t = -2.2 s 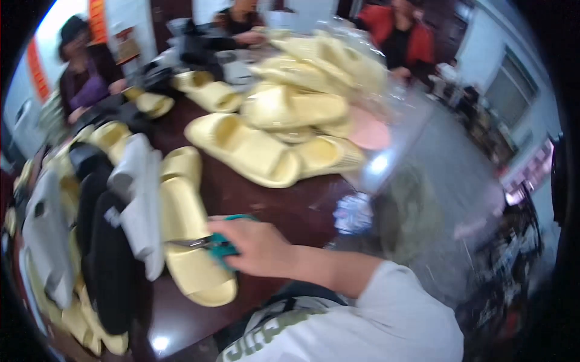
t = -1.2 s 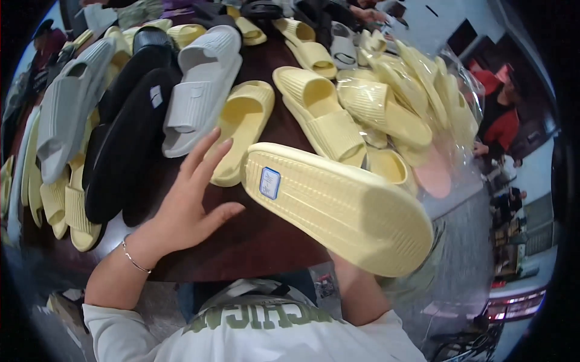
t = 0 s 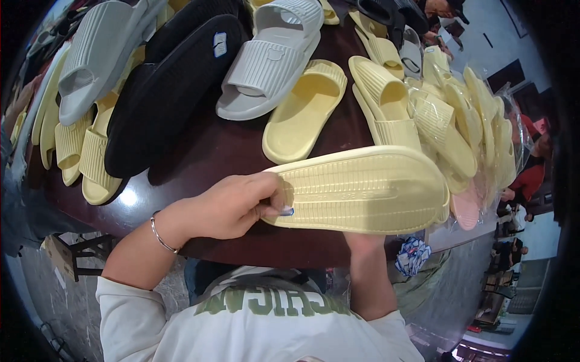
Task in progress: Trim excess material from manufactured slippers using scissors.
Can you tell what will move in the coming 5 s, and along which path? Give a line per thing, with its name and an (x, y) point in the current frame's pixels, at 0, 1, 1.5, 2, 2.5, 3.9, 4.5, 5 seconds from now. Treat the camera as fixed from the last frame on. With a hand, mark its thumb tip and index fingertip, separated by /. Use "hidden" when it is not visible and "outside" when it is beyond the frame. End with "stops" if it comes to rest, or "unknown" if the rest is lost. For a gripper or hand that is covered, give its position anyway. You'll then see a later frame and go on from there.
teal-handled scissors: hidden (362, 212) (394, 215) (414, 217) (389, 213) (280, 200) (285, 201) (290, 219)
yellow slipper: (355, 190) (359, 159) (392, 157) (418, 148) (353, 111) (170, 138) (165, 142) (161, 144)
yellow slipper: (304, 110) (304, 110) (321, 107) (311, 105) (260, 145) (266, 134) (261, 135) (257, 136)
left hand: (270, 209)/(271, 200) (412, 250)/(413, 243) (323, 115)/(329, 97) (348, 139)/(349, 102) (313, 113)/(303, 70) (183, 136)/(213, 118) unknown
right hand: (349, 208)/(356, 181) (386, 196)/(376, 178) (413, 200)/(407, 176) (434, 210)/(432, 185) (370, 230)/(373, 181) (265, 208)/(283, 181) (269, 208)/(292, 181) (261, 238)/(277, 205)

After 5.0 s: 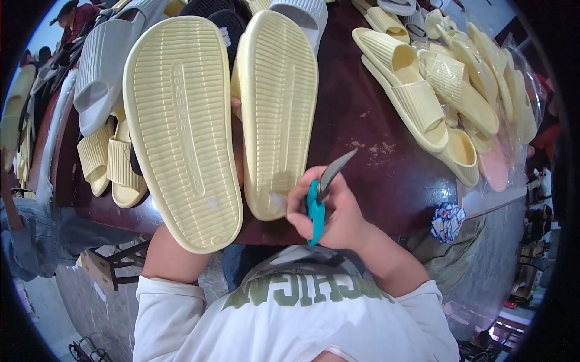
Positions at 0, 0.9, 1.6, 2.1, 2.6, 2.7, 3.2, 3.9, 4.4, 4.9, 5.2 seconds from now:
teal-handled scissors: (320, 192) (457, 225) (422, 173) (386, 170) (393, 158) (397, 154) (379, 158) (430, 147) (415, 151) (382, 179) (360, 203)
yellow slipper: (183, 134) (188, 101) (195, 56) (243, 73) (284, 86) (287, 100) (281, 145) (336, 99) (309, 138) (271, 138) (317, 139)
yellow slipper: (276, 116) (294, 108) (304, 150) (304, 155) (318, 178) (314, 194) (279, 211) (297, 173) (230, 80) (186, 65) (271, 59)
left hand: (186, 118)/(215, 98) (142, 151)/(151, 128) (253, 154)/(231, 118) (276, 157)/(260, 124) (284, 178)/(288, 151) (282, 183)/(289, 162) (294, 198)/(312, 181) (272, 167)/(262, 140) (207, 98)/(177, 83) (198, 123)/(199, 85) (282, 160)/(248, 95)
right hand: (293, 215)/(304, 179) (455, 231)/(465, 213) (395, 199)/(412, 151) (369, 191)/(394, 144) (381, 179)/(399, 133) (382, 173)/(397, 129) (361, 164)/(375, 136) (404, 142)/(408, 122) (392, 155)/(402, 133) (364, 176)/(366, 158) (362, 168)/(350, 149)

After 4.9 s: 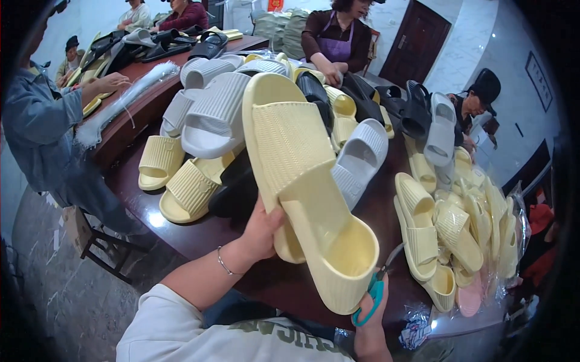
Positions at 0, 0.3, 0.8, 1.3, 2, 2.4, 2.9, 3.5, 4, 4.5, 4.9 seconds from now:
teal-handled scissors: (376, 288) (354, 301) (361, 279) (367, 273) (352, 270) (414, 268) (410, 305) (405, 318) (398, 305) (405, 305) (402, 296)
yellow slipper: (322, 237) (349, 248) (370, 211) (150, 124) (143, 118) (151, 121) stops
yellow slipper: (285, 154) (341, 182) (406, 151) (170, 46) (156, 95) (174, 102) stops
yellow slipper: (415, 204) (415, 204) (415, 204) (415, 204) (415, 204) (415, 204) (391, 201) (343, 193) (333, 169) (330, 214) (317, 284)
yellow slipper: (421, 246) (421, 246) (421, 246) (421, 246) (421, 246) (419, 244) (395, 250) (375, 258) (381, 249) (405, 235) (356, 246)
left hand: (285, 205)/(286, 173) (325, 254)/(317, 201) (329, 262)/(321, 190) (110, 156)/(120, 135) (115, 135)/(118, 139) (161, 176)/(163, 166) (354, 252)/(350, 221) (356, 226)/(344, 211) (332, 216)/(331, 197) (310, 194)/(316, 171) (328, 271)/(344, 270)
right hand: (364, 282)/(370, 271) (365, 277)/(360, 261) (344, 275)/(364, 255) (344, 276)/(365, 256) (336, 275)/(353, 260) (406, 274)/(425, 265) (397, 290)/(420, 288) (387, 305)/(410, 303) (378, 290)/(401, 288) (398, 292)/(411, 290) (387, 291)/(401, 284)

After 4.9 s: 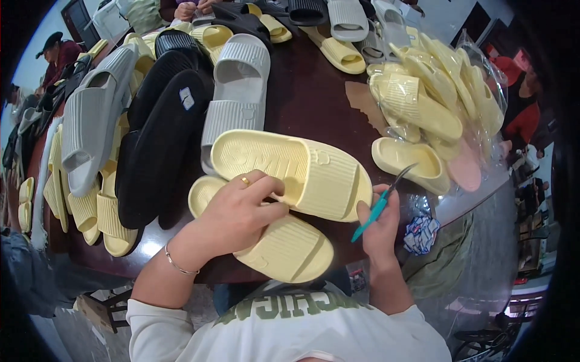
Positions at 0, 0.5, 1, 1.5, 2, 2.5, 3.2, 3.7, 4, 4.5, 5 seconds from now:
teal-handled scissors: (382, 202) (376, 198) (308, 199) (298, 195) (296, 217) (264, 230) (249, 233) (409, 227) (433, 226) (432, 229) (363, 192)
yellow slipper: (267, 240) (220, 86) (253, 145) (255, 147) (256, 140) (258, 130) (258, 135) (241, 137) (238, 138) (219, 82) (269, 199)
yellow slipper: (292, 174) (149, 190) (189, 165) (187, 165) (186, 160) (190, 159) (192, 155) (176, 156) (165, 160) (236, 202) (231, 126)
blue-bordered size sticker: hidden hidden (274, 205) (274, 205) (269, 224) hidden hidden hidden hidden hidden hidden
blue-bordered size sticker: hidden (234, 236) (224, 238) (228, 241) (227, 237) (231, 237) (222, 237) (372, 233) hidden hidden hidden
left hand: (269, 220)/(285, 211) (242, 203)/(255, 175) (189, 155)/(222, 134) (185, 155)/(220, 132) (181, 153)/(216, 129) (176, 150)/(213, 125) (188, 151)/(227, 135) (162, 142)/(205, 118) (174, 149)/(216, 126) (209, 196)/(201, 155) (237, 192)/(253, 179)
right hand: (361, 203)/(373, 188) (351, 201)/(366, 182) (290, 211)/(305, 187) (284, 205)/(303, 181) (271, 232)/(286, 203) (247, 250)/(257, 214) (235, 239)/(245, 211) (378, 245)/(398, 213) (429, 232)/(444, 214) (419, 219)/(425, 201) (339, 213)/(356, 166)

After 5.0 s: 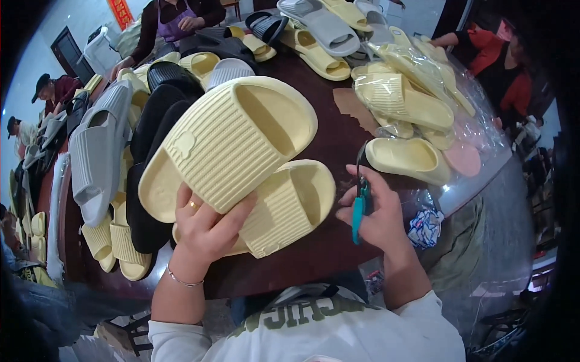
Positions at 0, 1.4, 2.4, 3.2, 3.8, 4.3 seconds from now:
teal-handled scissors: (361, 195) (378, 213) (407, 194) (381, 207) (354, 225) (338, 211)
yellow slipper: (272, 213) (306, 243) (275, 255) (196, 136) (213, 143) (218, 88)
yellow slipper: (227, 149) (276, 182) (343, 136) (284, 191) (272, 213) (248, 182)
left hand: (239, 210)/(251, 196) (272, 236)/(278, 239) (281, 232)/(279, 213) (223, 170)/(208, 138) (269, 218)/(262, 160) (296, 220)/(243, 144)
right hand: (340, 218)/(350, 171) (361, 241)/(381, 180) (387, 199)/(390, 182) (359, 217)/(367, 197) (328, 220)/(331, 196) (315, 203)/(323, 177)

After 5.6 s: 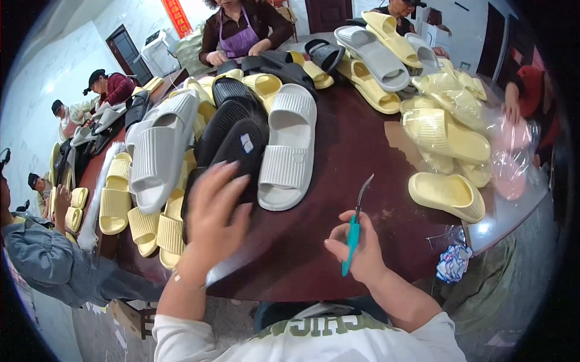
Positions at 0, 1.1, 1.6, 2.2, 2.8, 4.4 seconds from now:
teal-handled scissors: (354, 228) (443, 207) (424, 210) (417, 218) (359, 233) (356, 236)
light gray slipper: (293, 118) (352, 207) (339, 245) (341, 245) (246, 185) (252, 182)
light gray slipper: (284, 170) (288, 241) (287, 178) (325, 196) (318, 170) (323, 177)
left hand: (239, 207)/(243, 176) (267, 255)/(291, 249) (301, 199)/(294, 174) (338, 228)/(355, 197) (264, 171)/(293, 158) (260, 172)/(291, 158)
right hand: (327, 244)/(342, 219) (422, 195)/(435, 185) (407, 210)/(414, 198) (402, 217)/(411, 205) (338, 244)/(352, 221) (330, 254)/(342, 230)

